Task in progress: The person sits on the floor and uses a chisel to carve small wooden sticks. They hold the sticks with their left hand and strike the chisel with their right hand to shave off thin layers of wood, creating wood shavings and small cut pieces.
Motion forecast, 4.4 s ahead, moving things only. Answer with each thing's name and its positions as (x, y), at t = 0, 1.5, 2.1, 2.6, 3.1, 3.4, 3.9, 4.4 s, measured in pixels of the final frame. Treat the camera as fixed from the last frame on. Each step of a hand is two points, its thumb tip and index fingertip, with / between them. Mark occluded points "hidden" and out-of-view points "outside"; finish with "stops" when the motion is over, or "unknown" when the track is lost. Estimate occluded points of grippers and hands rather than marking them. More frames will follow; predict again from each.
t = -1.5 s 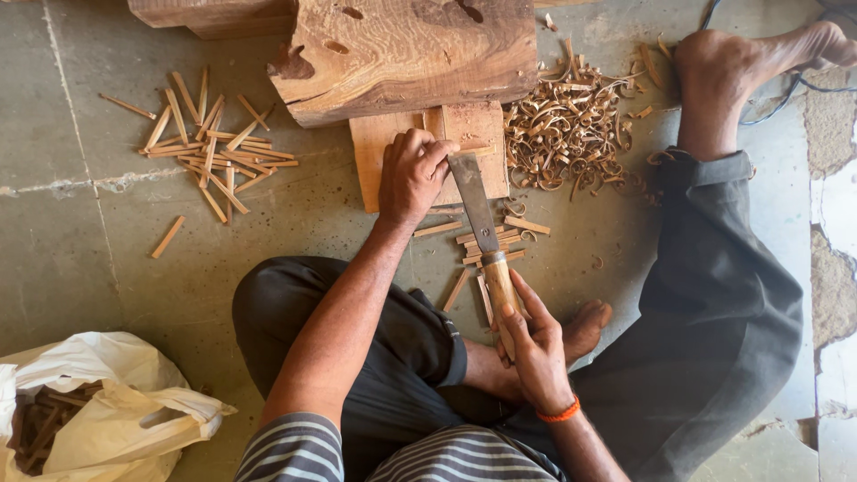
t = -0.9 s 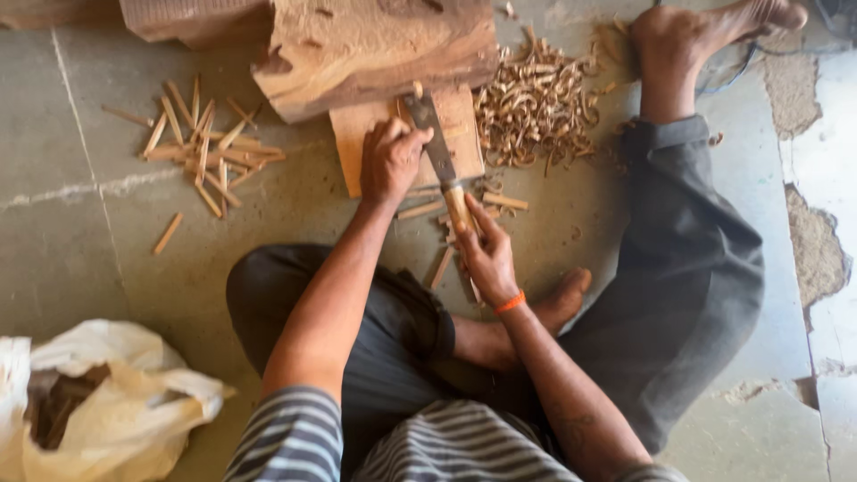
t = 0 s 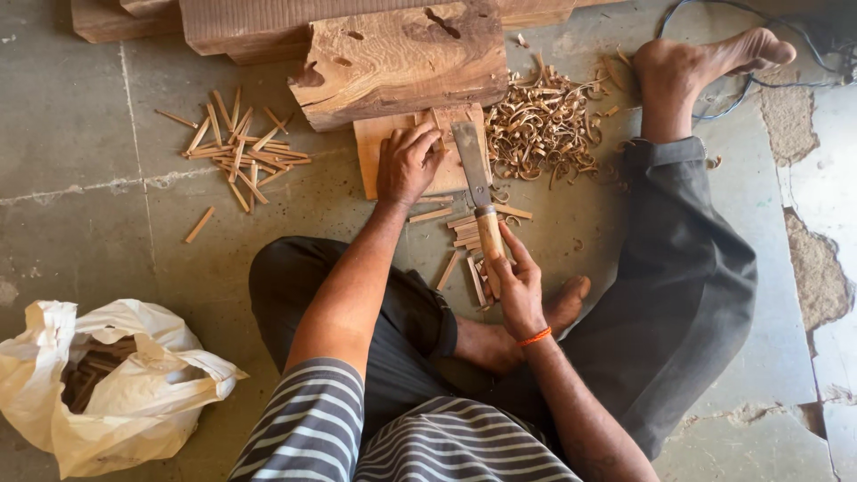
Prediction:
wide chisel with wooden handle: (483, 208) (468, 182) (508, 180) (489, 202) (475, 208) (463, 178) stops
right hand: (494, 252)/(500, 222) (473, 224)/(483, 195) (508, 230)/(514, 204) (498, 255)/(506, 225) (485, 259)/(495, 230) (475, 221)/(486, 194) (468, 204)/(478, 178) (471, 219)/(481, 194)

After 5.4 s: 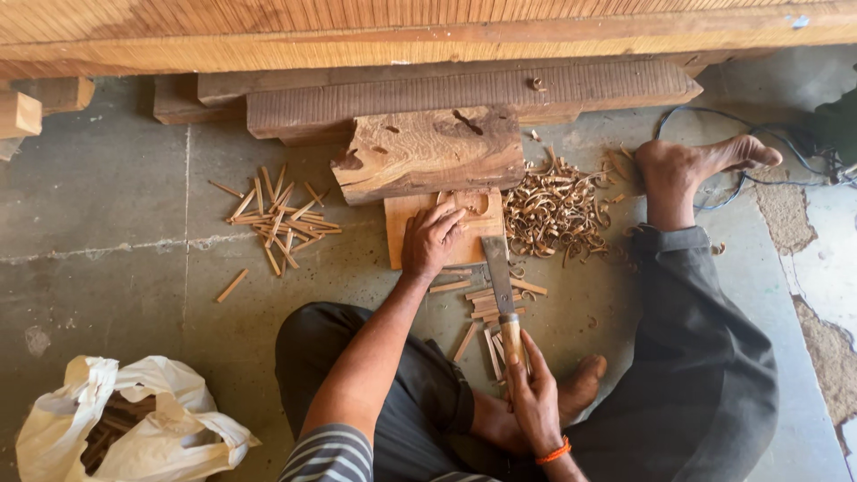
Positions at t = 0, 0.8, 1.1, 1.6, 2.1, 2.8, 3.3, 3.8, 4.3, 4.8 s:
wide chisel with wooden handle: (508, 313) (499, 311) (503, 305) (495, 289) (482, 272) (504, 281) (483, 271) (485, 285) (505, 277) (504, 308)
small wooden stick: hidden (457, 212) (455, 207) (452, 197) (447, 194) (453, 200) hidden hidden hidden hidden
left hand: (458, 229)/(459, 211) (453, 191)/(448, 186) (462, 228)/(459, 210) (460, 227)/(460, 214) (456, 223)/(458, 216) (459, 229)/(459, 221) (455, 226)/(460, 219) (455, 229)/(460, 224) (459, 222)/(456, 217) (458, 194)/(455, 190)
right hand: (512, 361)/(522, 333) (497, 360)/(512, 327) (503, 356)/(519, 323) (507, 332)/(514, 308) (493, 313)/(502, 289) (514, 326)/(520, 300) (494, 317)/(503, 289) (492, 311)/(501, 286) (515, 326)/(517, 300) (513, 357)/(520, 327)

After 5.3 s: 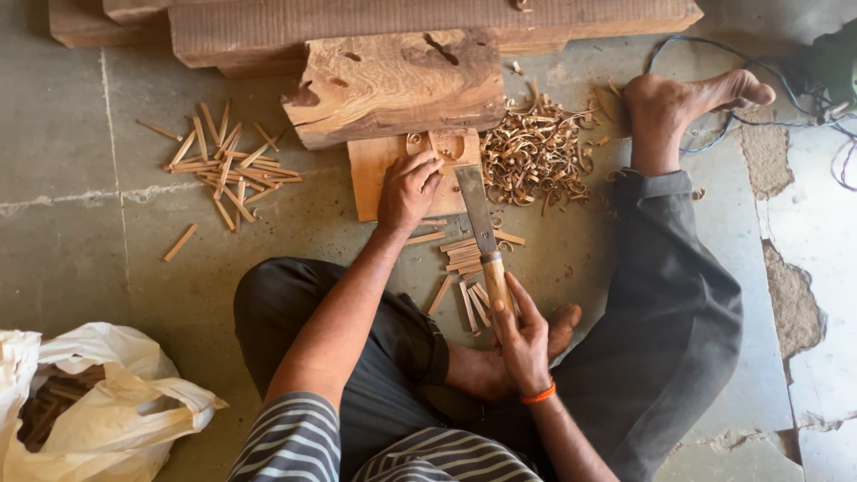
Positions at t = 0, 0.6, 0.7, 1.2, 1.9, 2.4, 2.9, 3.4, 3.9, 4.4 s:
wide chisel with wooden handle: (489, 253) (458, 201) (461, 212) (459, 208) (461, 212) (506, 235) (478, 246) (465, 233) (457, 205) (502, 224)
right hand: (497, 307)/(507, 277) (468, 256)/(478, 228) (471, 253)/(482, 229) (473, 255)/(482, 234) (469, 262)/(477, 238) (505, 289)/(520, 258) (485, 293)/(494, 265) (471, 278)/(480, 251) (463, 255)/(472, 230) (507, 278)/(514, 249)

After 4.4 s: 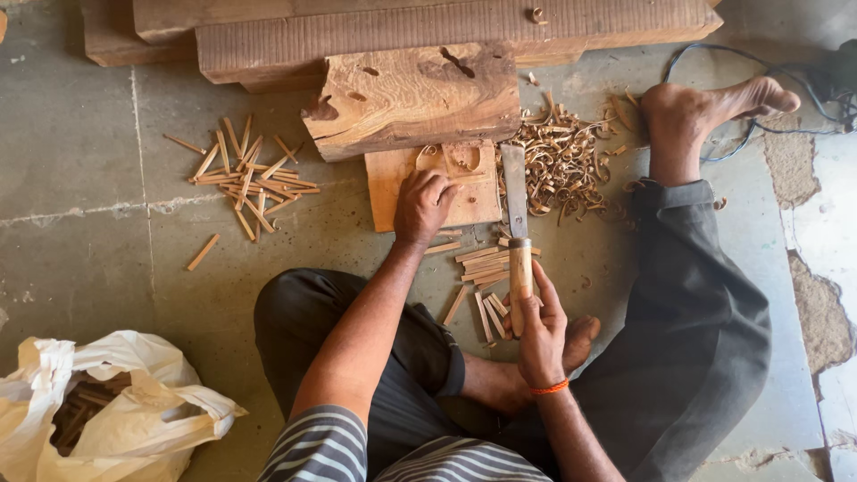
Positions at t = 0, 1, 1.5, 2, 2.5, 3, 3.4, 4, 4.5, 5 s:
wide chisel with wooden handle: (518, 238) (470, 223) (505, 233) (473, 223) (467, 227) (507, 280) (492, 283) (552, 267) stops
left hand: (459, 186)/(450, 180) (451, 186)/(454, 175) (453, 190)/(454, 180) (449, 190)/(452, 173) (446, 192)/(453, 176) (382, 173)/(380, 165) (448, 161)/(444, 156) (407, 263)/(409, 254) (441, 254)/(442, 254) (465, 259)/(466, 253)
right hand: (525, 292)/(531, 263) (478, 262)/(487, 235) (509, 282)/(522, 254) (478, 265)/(490, 239) (471, 262)/(482, 239) (521, 326)/(521, 298) (500, 335)/(506, 302) (561, 319)/(553, 301) (552, 306)/(542, 291) (553, 307)/(544, 292)

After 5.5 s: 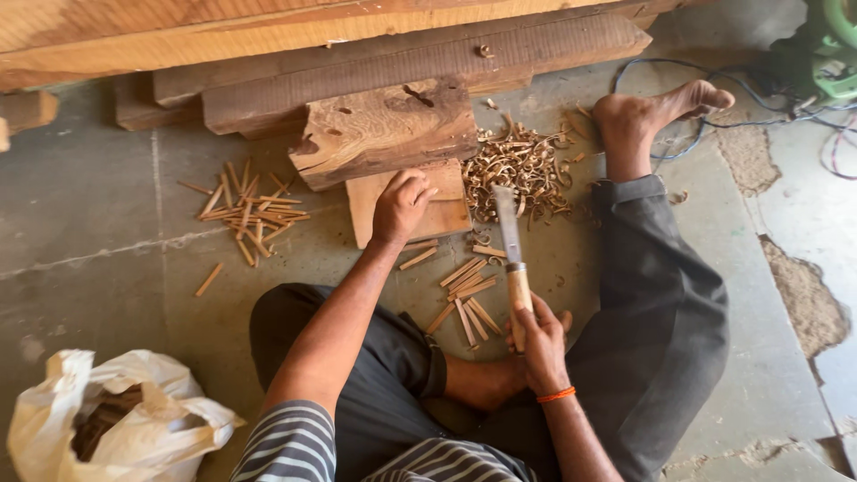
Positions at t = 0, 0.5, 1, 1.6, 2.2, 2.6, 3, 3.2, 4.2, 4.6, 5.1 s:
wide chisel with wooden handle: (514, 264) (489, 268) (471, 265) (460, 246) (460, 248) (506, 264) (479, 270) (473, 274) (497, 245) (493, 259) (472, 273)
small wooden stick: (441, 228) (426, 182) (429, 178) (429, 172) (426, 191) (427, 188) stops
left hand: (433, 190)/(423, 183) (438, 204)/(428, 185) (434, 202)/(436, 189) (429, 201)/(440, 200) (436, 214)/(432, 202) (442, 214)/(442, 203) (437, 213)/(436, 193) (436, 208)/(441, 206) (443, 213)/(439, 196) (435, 212)/(447, 201) (435, 206)/(437, 193)
right hand: (520, 303)/(519, 288) (505, 310)/(506, 291) (487, 308)/(492, 282) (475, 295)/(482, 268) (479, 285)/(479, 265) (507, 321)/(524, 283) (494, 321)/(500, 293) (487, 321)/(494, 294) (506, 293)/(507, 266) (502, 305)/(507, 279) (484, 320)/(494, 292)

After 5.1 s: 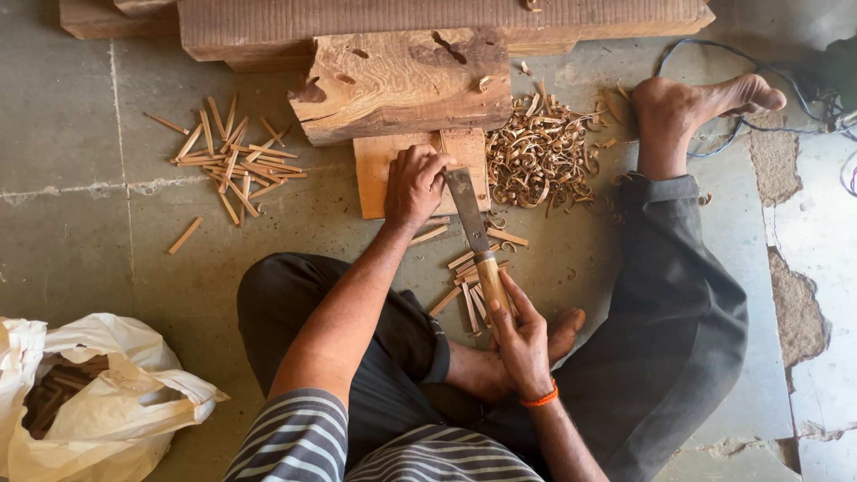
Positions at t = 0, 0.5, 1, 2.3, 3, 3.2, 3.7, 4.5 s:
wide chisel with wooden handle: (482, 252) (480, 254) (478, 256) (472, 213) (506, 244) (488, 249) (465, 211) (514, 263)
right hand: (492, 303)/(502, 273) (487, 307)/(499, 278) (490, 302)/(501, 274) (475, 258)/(490, 229) (507, 297)/(522, 266) (497, 302)/(506, 273) (468, 255)/(479, 227) (512, 317)/(527, 285)

